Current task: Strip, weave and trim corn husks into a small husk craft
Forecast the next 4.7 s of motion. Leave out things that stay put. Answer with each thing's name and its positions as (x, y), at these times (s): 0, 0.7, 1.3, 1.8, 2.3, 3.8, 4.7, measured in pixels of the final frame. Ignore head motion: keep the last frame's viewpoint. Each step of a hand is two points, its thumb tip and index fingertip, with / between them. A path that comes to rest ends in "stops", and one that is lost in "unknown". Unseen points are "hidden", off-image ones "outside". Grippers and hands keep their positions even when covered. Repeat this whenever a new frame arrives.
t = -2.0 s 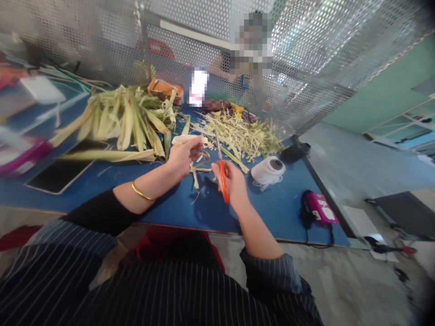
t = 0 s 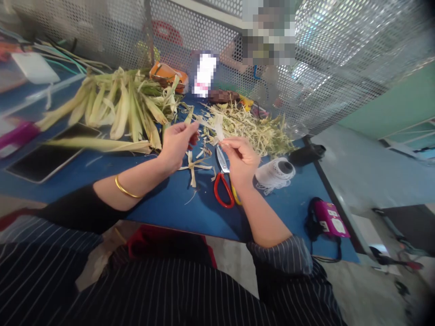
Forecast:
pale corn husk strip: (215, 126) (212, 135) (209, 135) (207, 135) (215, 138) stops
left hand: (201, 122)/(197, 134) (213, 140)/(206, 141) (214, 140)/(206, 143) (216, 144)/(211, 147) (219, 145)/(211, 149) stops
right hand: (224, 144)/(222, 145) (213, 154)/(208, 153) (211, 156)/(206, 155) (212, 156)/(206, 156) (214, 154)/(212, 155) (214, 154)/(212, 155) (217, 151)/(222, 152)

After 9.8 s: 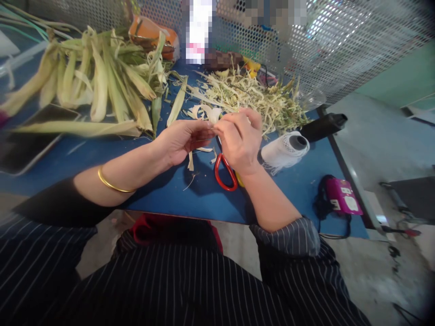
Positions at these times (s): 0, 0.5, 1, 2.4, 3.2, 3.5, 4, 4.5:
pale corn husk strip: (211, 114) (218, 114) (214, 114) (213, 113) (219, 122) (213, 114) (213, 114) (218, 121)

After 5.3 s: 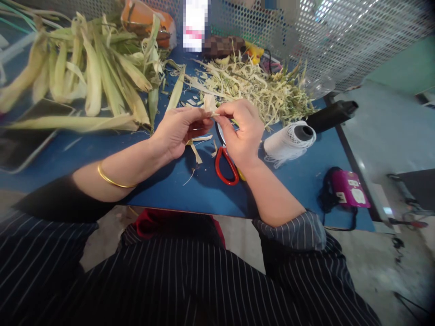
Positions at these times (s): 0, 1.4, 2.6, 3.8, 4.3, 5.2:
pale corn husk strip: (210, 105) (218, 111) (219, 113) (222, 116) (213, 108) (213, 112)
left hand: (209, 112)/(206, 116) (217, 113)/(211, 114) (220, 122)/(212, 118) (217, 120)/(211, 118) (210, 114)/(204, 116) (212, 114)/(207, 109)
right hand: (219, 115)/(215, 117) (218, 111)/(223, 104) (220, 113)/(220, 109) (220, 110)/(223, 109) (217, 115)/(219, 114) (216, 116)/(217, 121)

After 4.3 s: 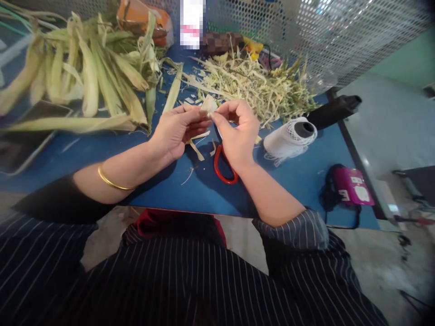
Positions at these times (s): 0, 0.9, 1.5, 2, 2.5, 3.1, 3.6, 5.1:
pale corn husk strip: (209, 106) (210, 110) (210, 110) (216, 116) (215, 118) (217, 113) (209, 101) (203, 94)
left hand: (207, 112)/(201, 114) (209, 112)/(203, 107) (214, 109)/(206, 104) (213, 114)/(210, 113) (213, 114)/(212, 115) (213, 112)/(207, 115) (204, 104)/(197, 106) (197, 96)/(194, 98)
right hand: (214, 112)/(217, 111) (213, 114)/(214, 118) (211, 111)/(210, 113) (216, 108)/(214, 113) (212, 112)/(210, 114) (230, 97)/(224, 106) (229, 158)/(235, 146) (220, 169)/(224, 142)

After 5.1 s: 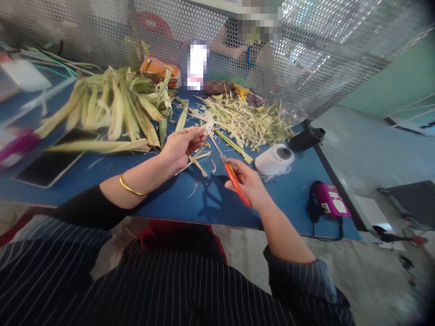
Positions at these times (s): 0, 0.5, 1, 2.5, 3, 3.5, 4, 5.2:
pale corn husk strip: (208, 128) (209, 131) (208, 133) (211, 139) (225, 133) (226, 131) (217, 138) (215, 140)
cross-shaped woven husk craft: (194, 159) (194, 159) (194, 159) (194, 159) (194, 159) (196, 132) (209, 147) (208, 144)
left hand: (204, 129)/(201, 130) (207, 133)/(204, 134) (206, 131)/(203, 132) (212, 133)/(209, 139) (196, 159)/(194, 154) (197, 133)/(197, 133) (209, 147)/(208, 147) (214, 142)/(212, 145)
right hand: (221, 184)/(224, 162) (220, 176)/(222, 162) (230, 169)/(232, 156) (212, 140)/(215, 142) (225, 132)/(227, 135) (226, 130)/(226, 134) (218, 138)/(218, 141) (216, 140)/(218, 142)

